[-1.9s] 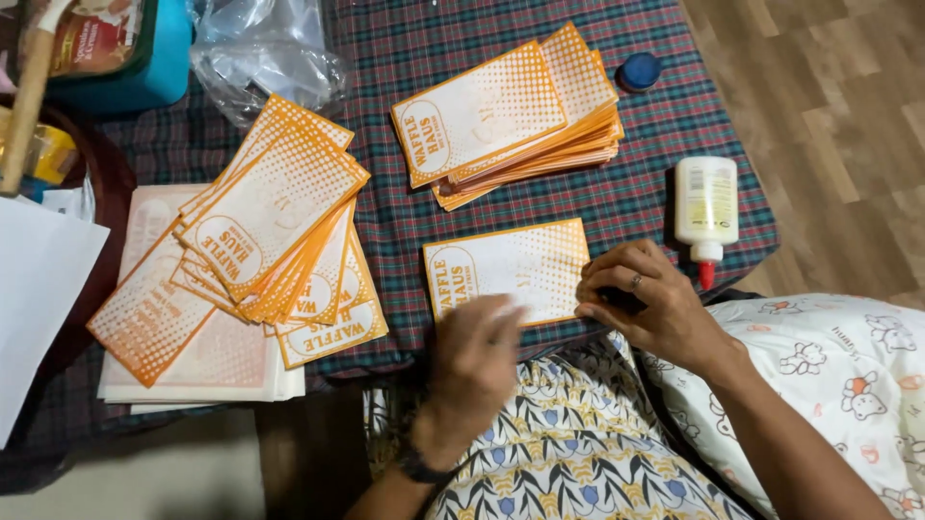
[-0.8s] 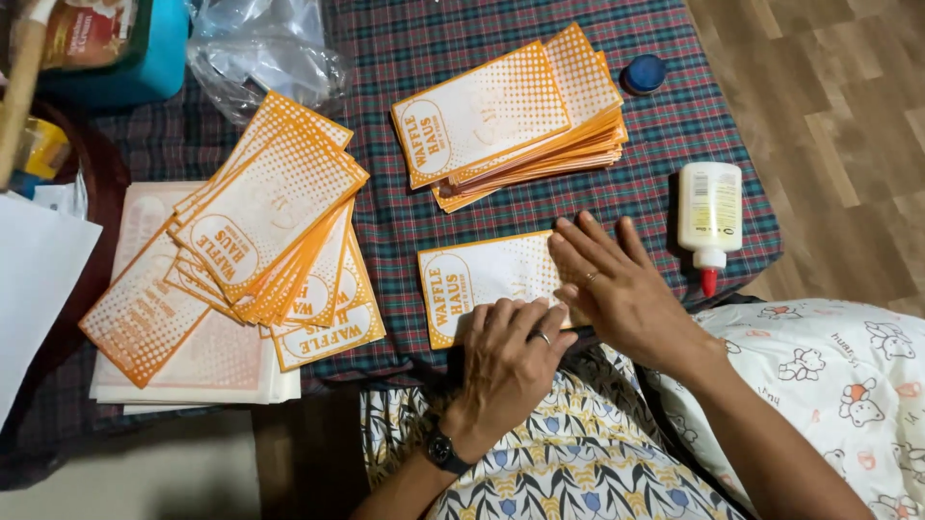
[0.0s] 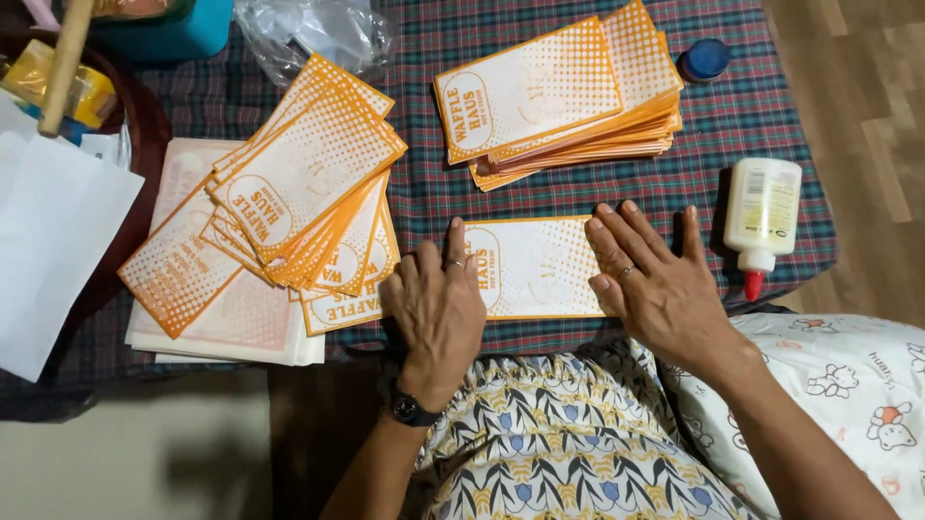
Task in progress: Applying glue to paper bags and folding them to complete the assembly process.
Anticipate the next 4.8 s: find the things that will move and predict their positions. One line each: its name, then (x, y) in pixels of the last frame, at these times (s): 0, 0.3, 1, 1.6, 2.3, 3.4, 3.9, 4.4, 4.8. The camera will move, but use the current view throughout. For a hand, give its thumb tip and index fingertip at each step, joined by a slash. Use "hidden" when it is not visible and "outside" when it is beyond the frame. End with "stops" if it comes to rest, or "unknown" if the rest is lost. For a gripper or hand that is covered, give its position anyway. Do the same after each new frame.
orange and white Waffle Haus paper bag: (532, 267) (531, 267) (529, 269) (542, 286) (556, 203) (527, 90) stops
orange and white Waffle Haus paper bag: (308, 169) (308, 169) (308, 169) (308, 169) (270, 138) (556, 242) (564, 237) (556, 236) (545, 235)
left hand: (473, 262)/(456, 224) (456, 262)/(441, 221) (552, 305)/(487, 220) (527, 336)/(541, 263) (246, 216)/(253, 162) (520, 249)/(518, 248) (556, 261)/(541, 248) (573, 270)/(574, 266) (586, 250)/(612, 222)
right hand: (595, 282)/(591, 222) (587, 301)/(590, 223) (580, 311)/(580, 227) (598, 203)/(611, 187) (593, 244)/(577, 236) (714, 260)/(672, 253) (668, 267)/(619, 235) (695, 268)/(657, 242) (654, 282)/(648, 264)

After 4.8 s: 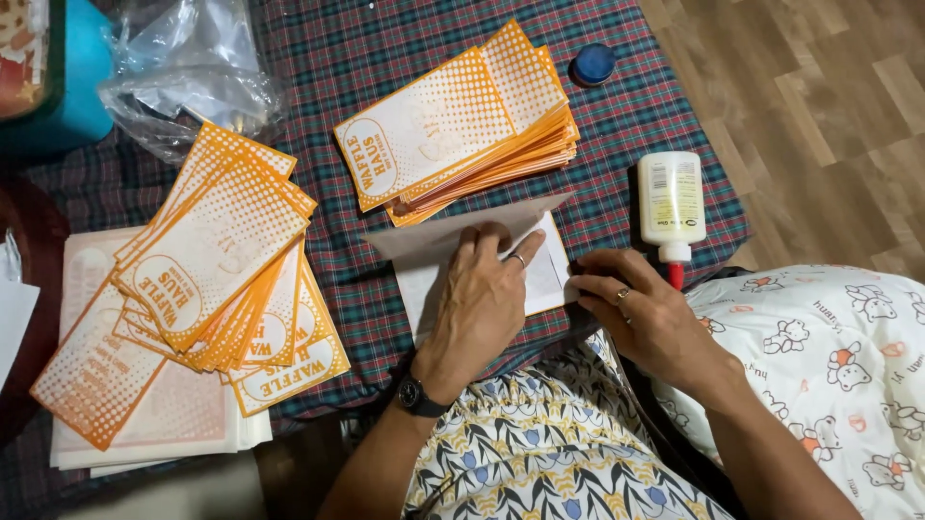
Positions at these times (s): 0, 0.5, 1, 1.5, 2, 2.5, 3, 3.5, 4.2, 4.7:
orange and white Waffle Haus paper bag: (477, 264) (481, 264) (479, 261) (482, 261) (471, 244) (471, 242) (471, 238) (471, 231) (467, 235) (468, 239)
white glue bottle with red tip: (671, 205) (670, 211) (641, 207) (616, 191) (647, 255) (666, 269) (581, 296) (476, 325) (667, 199) (665, 197)
left hand: (512, 277)/(533, 245) (546, 281)/(516, 222) (559, 308)/(513, 239) (564, 328)/(514, 223) (565, 342)/(518, 218) (553, 308)/(519, 225) (498, 285)/(520, 239) (490, 265)/(513, 241) (513, 290)/(516, 271) (525, 291)/(525, 271)
right hand: (582, 299)/(571, 284) (656, 221)/(689, 176) (621, 241)/(653, 189) (594, 212)/(631, 178) (633, 281)/(652, 234) (651, 298)/(679, 260) (564, 321)/(588, 285) (470, 350)/(481, 311) (666, 179)/(687, 135) (572, 207)/(548, 153)

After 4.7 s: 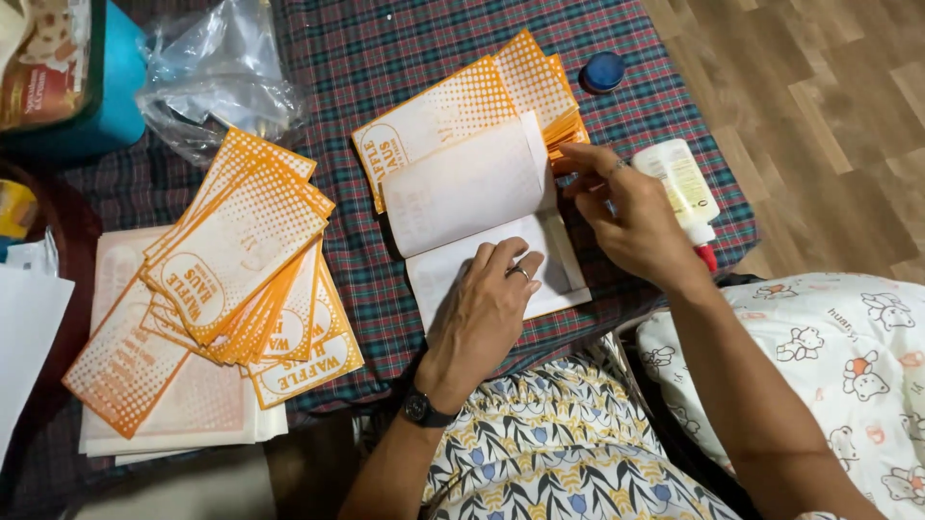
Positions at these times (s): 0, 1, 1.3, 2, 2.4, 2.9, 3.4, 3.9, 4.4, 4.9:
orange and white Waffle Haus paper bag: (481, 233) (498, 272) (504, 270) (500, 268) (496, 269) (499, 282) stops
left hand: (538, 282)/(538, 263) (536, 338)/(537, 344) (490, 336)/(482, 341) (476, 339)/(473, 315) (472, 336)/(468, 314) (469, 340)/(466, 326) (472, 353)/(467, 332) (455, 357)/(448, 337) (451, 359)/(445, 343) (500, 311)/(466, 330)
right hand: (585, 200)/(561, 147) (626, 205)/(595, 187) (622, 264)/(619, 259) (589, 310)/(571, 288) (586, 311)/(568, 289) (578, 320)/(570, 304) (584, 327)/(572, 314) (582, 326)/(568, 310) (572, 318)/(558, 297) (585, 314)/(550, 237)

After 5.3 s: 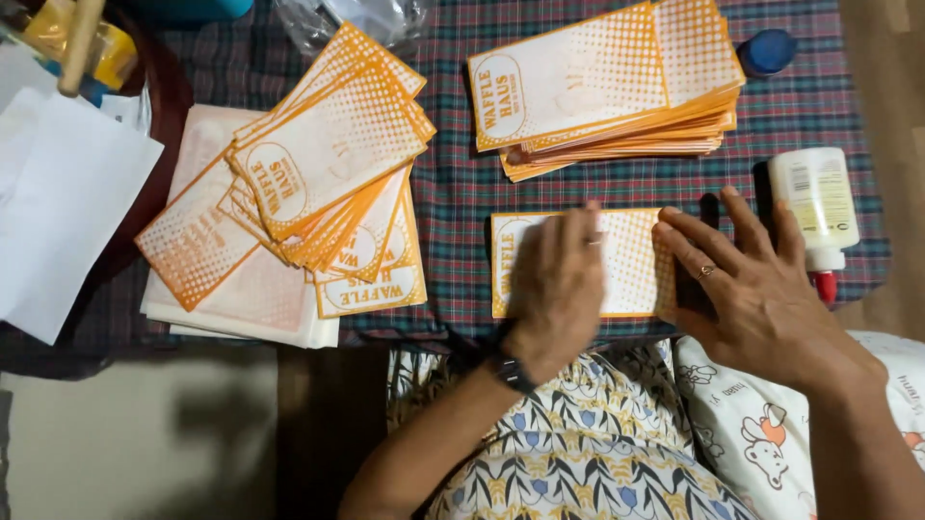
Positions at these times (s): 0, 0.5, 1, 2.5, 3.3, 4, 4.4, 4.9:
orange and white Waffle Haus paper bag: (582, 263) (577, 264) (577, 265) (626, 65) stops
orange and white Waffle Haus paper bag: (330, 156) (330, 156) (330, 156) (569, 248) (581, 247) (608, 244) (627, 233) (631, 237)
left hand: (584, 251)/(594, 202) (556, 271)/(504, 209) (579, 342)/(484, 206) (545, 304)/(547, 272) (554, 287)/(538, 292) (562, 274)/(562, 281) (560, 269)/(571, 253) (563, 297)/(568, 277)
right hand: (663, 322)/(658, 221) (661, 320)/(655, 223) (651, 334)/(658, 227) (716, 275)/(690, 252) (675, 285)/(644, 286) (714, 270)/(679, 265) (556, 368)/(567, 302) (553, 354)/(561, 297)

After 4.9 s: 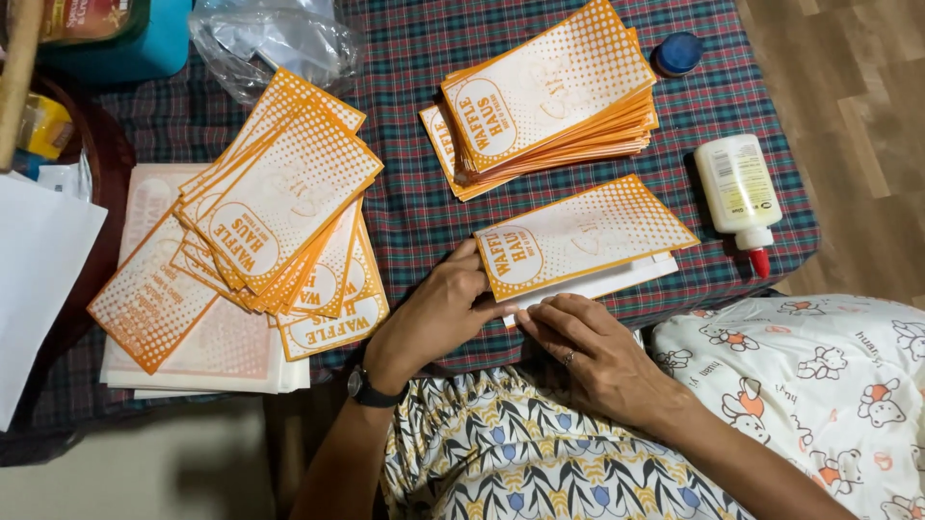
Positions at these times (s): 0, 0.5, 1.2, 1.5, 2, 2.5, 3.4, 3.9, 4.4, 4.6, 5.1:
orange and white Waffle Haus paper bag: (582, 243) (583, 244) (584, 247) (583, 249) (582, 249) (581, 249) (584, 249) (583, 246) (574, 245) (575, 246) (553, 249)
left hand: (522, 312)/(525, 291) (537, 326)/(510, 295) (537, 323)/(501, 303) (538, 323)/(507, 304) (538, 322)/(510, 303) (517, 325)/(529, 292) (522, 328)/(537, 293) (520, 321)/(530, 294) (558, 310)/(517, 288) (558, 314)/(527, 241) (541, 316)/(500, 242)
right hand: (522, 368)/(519, 313) (552, 344)/(523, 324) (602, 338)/(576, 303) (642, 319)/(611, 288) (678, 305)/(641, 274) (689, 313)/(571, 299) (622, 323)/(591, 296) (589, 349)/(536, 315) (568, 360)/(523, 330) (585, 354)/(574, 315) (628, 336)/(633, 296)

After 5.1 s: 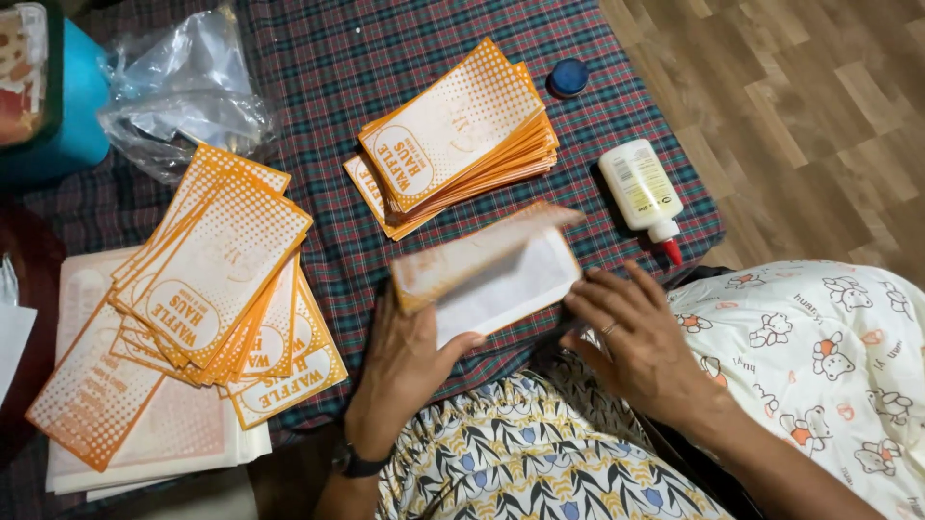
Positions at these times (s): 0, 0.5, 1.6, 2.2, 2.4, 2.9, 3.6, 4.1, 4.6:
orange and white Waffle Haus paper bag: (486, 270) (480, 261) (470, 249) (468, 249) (467, 245) (466, 241) (457, 238) (467, 254) (480, 276)
white glue bottle with red tip: (642, 191) (636, 189) (604, 188) (638, 251) (669, 246) (629, 266) (475, 326) (642, 190) (626, 198)
left hand: (483, 336)/(433, 272) (517, 284)/(506, 263) (558, 318)/(500, 223) (557, 324)/(513, 212) (552, 308)/(509, 221) (521, 327)/(511, 228) (491, 260)/(501, 237) (517, 285)/(507, 262) (475, 334)/(474, 345)
right hand: (566, 340)/(561, 303) (637, 196)/(674, 134) (599, 204)/(635, 162) (647, 272)/(657, 232) (679, 268)/(699, 221) (635, 293)/(654, 246) (476, 344)/(488, 303) (656, 174)/(672, 165) (647, 195)/(650, 200)

